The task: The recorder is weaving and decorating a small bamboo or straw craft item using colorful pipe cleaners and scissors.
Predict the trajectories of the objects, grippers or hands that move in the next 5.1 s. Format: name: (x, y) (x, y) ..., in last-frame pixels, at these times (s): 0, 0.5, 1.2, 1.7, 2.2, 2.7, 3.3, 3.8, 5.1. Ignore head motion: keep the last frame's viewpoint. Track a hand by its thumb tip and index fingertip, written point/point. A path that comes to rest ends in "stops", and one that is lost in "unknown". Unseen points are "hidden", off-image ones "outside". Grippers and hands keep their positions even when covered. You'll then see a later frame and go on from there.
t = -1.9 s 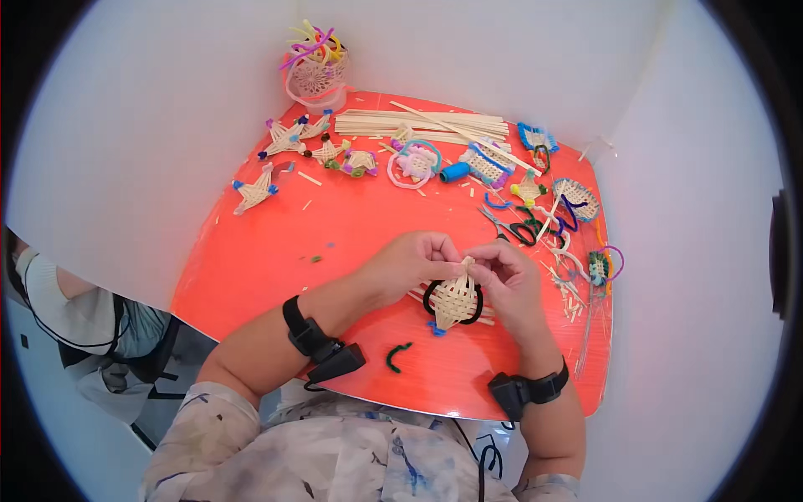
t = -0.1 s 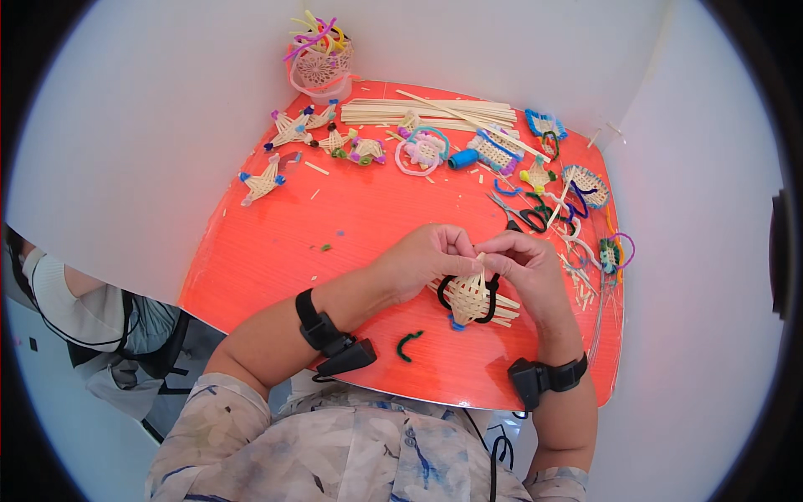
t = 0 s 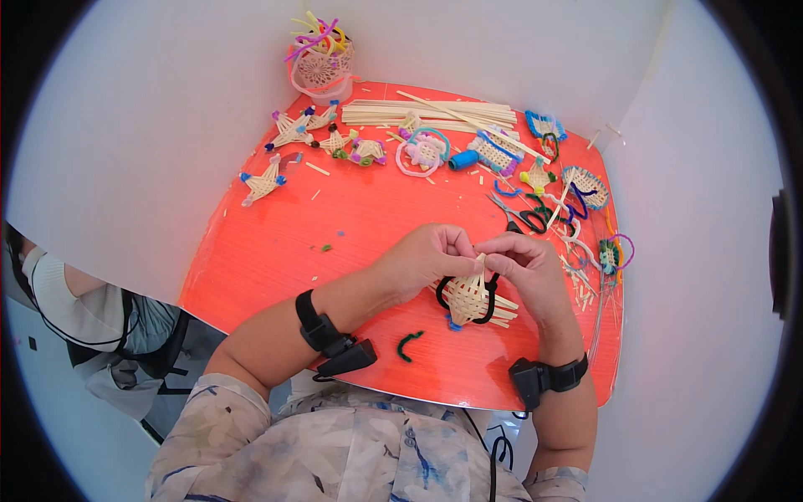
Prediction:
woven straw piece with black pipe cleaner trim: (468, 296) (475, 296) (474, 285) (476, 278) (480, 299) (473, 307) (479, 303) (477, 288) (476, 281)
left hand: (480, 265)/(469, 260) (479, 266)/(490, 267) (479, 260)/(481, 262) (482, 250)/(483, 253) (484, 276)/(482, 278) (484, 287)/(484, 284) (484, 284)/(486, 283) (487, 270)/(486, 271) (482, 263)/(482, 266)
right hand: (487, 259)/(482, 250) (489, 261)/(489, 254) (524, 228)/(519, 223) (494, 253)/(499, 246) (494, 273)/(505, 269) (490, 281)/(496, 273) (490, 277)/(489, 267) (494, 261)/(495, 256) (548, 223)/(544, 221)

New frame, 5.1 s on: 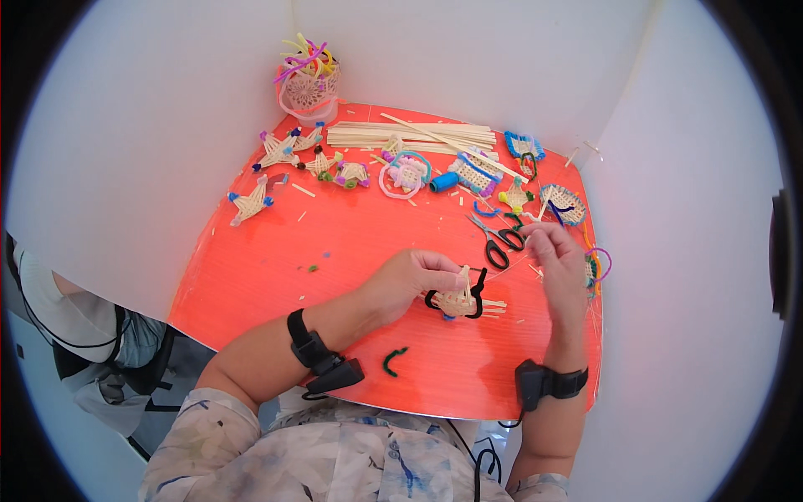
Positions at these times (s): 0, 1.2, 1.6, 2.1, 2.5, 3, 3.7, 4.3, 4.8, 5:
white pipe cleaner: (553, 264) (553, 264) (553, 264) (553, 264) (548, 259) (548, 239) (468, 260) (455, 288) (452, 302) (451, 307)
dark purple pipe cleaner: (557, 212) (557, 212) (557, 212) (557, 212) (557, 212) (498, 224) (465, 238) stops
short dark green pipe cleaner: (513, 220) (543, 198) (562, 206) (432, 237) stops
left hand: (461, 281)/(461, 283) (461, 275)/(462, 278) (458, 265)/(459, 269) (453, 258)/(454, 262) (451, 262)/(453, 265) (458, 271)/(459, 273) (465, 271)/(468, 273) (470, 277)/(470, 276) (470, 299)/(466, 298) (471, 300)/(468, 300)
right hand: (523, 240)/(519, 238) (555, 205)/(552, 205) (574, 214)/(569, 206) (572, 216)/(570, 211) (554, 242)/(560, 252) (571, 215)/(563, 222) (532, 237)/(542, 238) (505, 275)/(500, 261) (474, 288)/(473, 281) (487, 284)/(498, 279)

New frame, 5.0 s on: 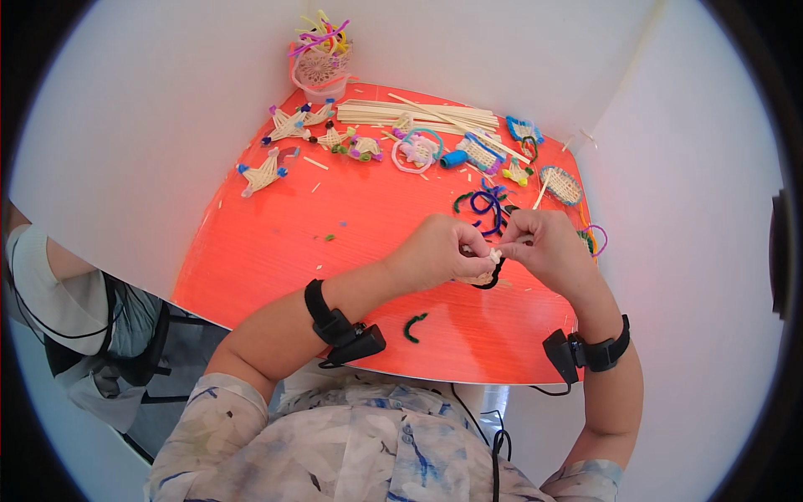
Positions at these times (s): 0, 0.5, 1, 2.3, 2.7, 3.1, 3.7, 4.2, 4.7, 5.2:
woven straw piece with black pipe cleaner trim: (484, 274) (466, 270) (474, 277) (485, 271) (475, 269) (483, 264) (476, 275) (476, 271) (476, 278) (478, 282)
white pipe cleaner: (496, 256) (557, 225) (486, 258) (493, 258) (493, 248) (494, 251) (500, 254) (498, 252) (503, 262) (503, 259)
left hand: (489, 266)/(485, 267) (480, 253)/(473, 251) (486, 272)/(483, 263) (487, 266)/(476, 264) (482, 257)/(481, 249) (481, 259)/(486, 251) (488, 255)/(484, 256) (486, 253)/(484, 250) stops
right hand: (504, 250)/(514, 246) (502, 260)/(499, 247) (501, 255)/(501, 249) (494, 239)/(495, 230) (503, 256)/(514, 258) (507, 258)/(510, 255) (514, 261)/(516, 259) (509, 272)/(509, 268) (509, 280)/(509, 277) (514, 271)/(514, 268)

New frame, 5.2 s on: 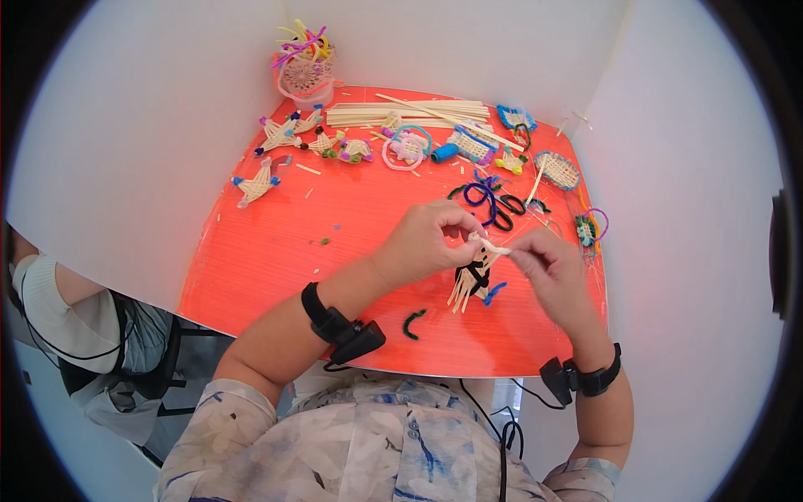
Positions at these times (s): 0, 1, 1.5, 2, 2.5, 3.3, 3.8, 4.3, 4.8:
woven straw piece with black pipe cleaner trim: (473, 275) (434, 230) (434, 234) (437, 231) (439, 231) (442, 228) (443, 230) (446, 234) (444, 237)
black-handled scissors: (502, 206) (501, 211) (508, 210) (510, 261) (472, 264) (458, 259) stops
white pipe cleaner: (493, 248) (479, 173) (473, 176) (475, 184) (479, 195) (482, 196) (469, 195) (452, 184) (455, 208)
left hand: (478, 250)/(482, 238) (416, 196)/(414, 194) (418, 201)/(415, 200) (423, 207)/(418, 203) (427, 215)/(423, 211) (427, 221)/(421, 219) stops
right hand: (509, 260)/(509, 257) (511, 205)/(517, 196) (515, 224)/(518, 218) (497, 269)/(506, 250) (459, 278)/(467, 268) (442, 265)/(448, 265) (448, 266)/(448, 269) stops

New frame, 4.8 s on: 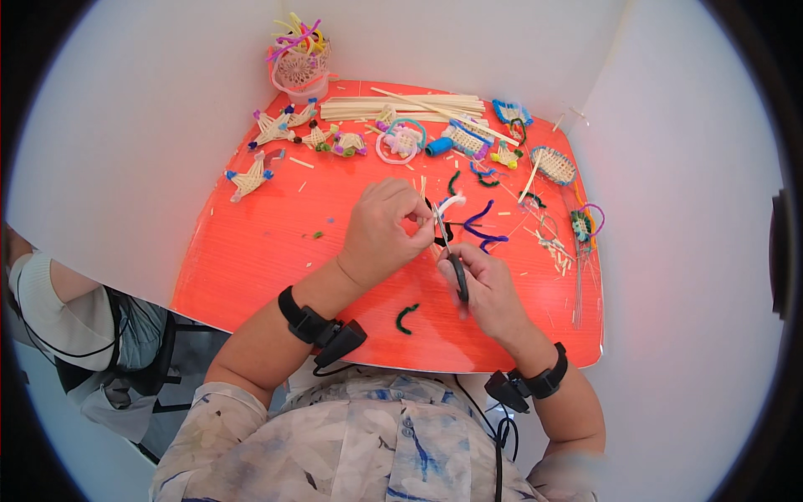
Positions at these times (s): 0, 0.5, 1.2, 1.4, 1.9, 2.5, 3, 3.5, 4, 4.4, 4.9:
woven straw piece with black pipe cleaner trim: (438, 231) (438, 233) (441, 236) (441, 235) (437, 218) (433, 215) (440, 242) (436, 247) (429, 251) (425, 233) (426, 240)
black-handled scissors: (453, 260) (459, 262) (459, 268) (457, 268) (478, 251) (476, 279) (470, 283) stops
white pipe cleaner: (449, 202) (458, 200) (450, 200) (448, 198) (366, 178) stops
left hand: (424, 219)/(418, 217) (428, 226)/(428, 223) (428, 227)/(427, 223) (427, 225)/(425, 223) (426, 215)/(423, 210) (420, 195)/(413, 183) (437, 217)/(433, 202) (435, 214)/(436, 200) (430, 209)/(430, 203) (430, 212)/(430, 202) (426, 204)/(422, 197)
right hand: (440, 262)/(438, 265) (448, 264)/(442, 271) (444, 265)/(438, 271) (442, 264)/(436, 271) (466, 246)/(461, 250) (487, 293)/(488, 273) (449, 224)/(454, 213) (452, 223)/(451, 211) (449, 222)/(447, 214) (444, 209)/(454, 208) (442, 213)/(443, 206)

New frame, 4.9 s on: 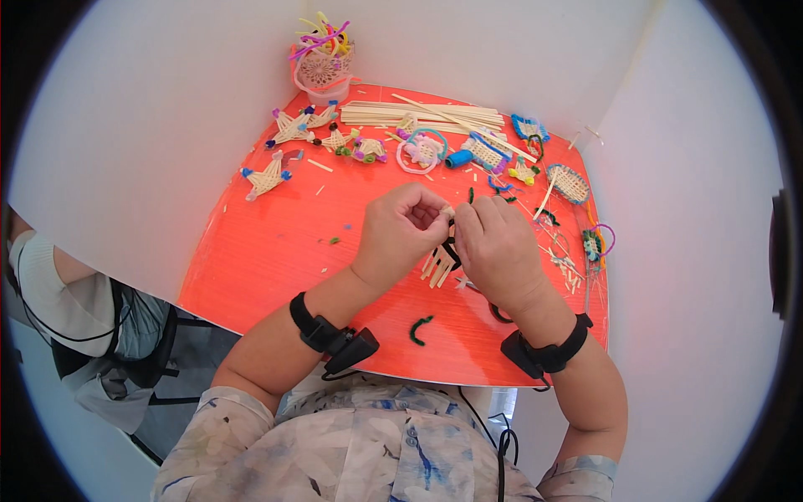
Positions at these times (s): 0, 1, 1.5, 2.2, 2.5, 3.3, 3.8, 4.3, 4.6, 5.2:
woven straw piece with black pipe cleaner trim: (445, 252) (473, 229) (472, 219) (460, 218) (462, 213) (467, 215) (475, 223) (488, 227) (481, 211) (463, 211)
left hand: (448, 217)/(444, 209) (461, 219)/(461, 216) (455, 209)/(472, 207) (454, 230)/(453, 185) (436, 199)/(450, 199) (440, 206)/(448, 202) (442, 205)/(455, 210) (454, 239)/(477, 193) (452, 234)/(466, 205) (440, 204)/(448, 204)
right hand: (463, 227)/(465, 220) (485, 229)/(481, 230) (490, 236)/(487, 230) (488, 249)/(487, 258) (498, 230)/(495, 242) (508, 209)/(500, 198) (511, 209)/(504, 213) (519, 205)/(504, 205) (518, 206)/(504, 208) (517, 211)/(513, 204)

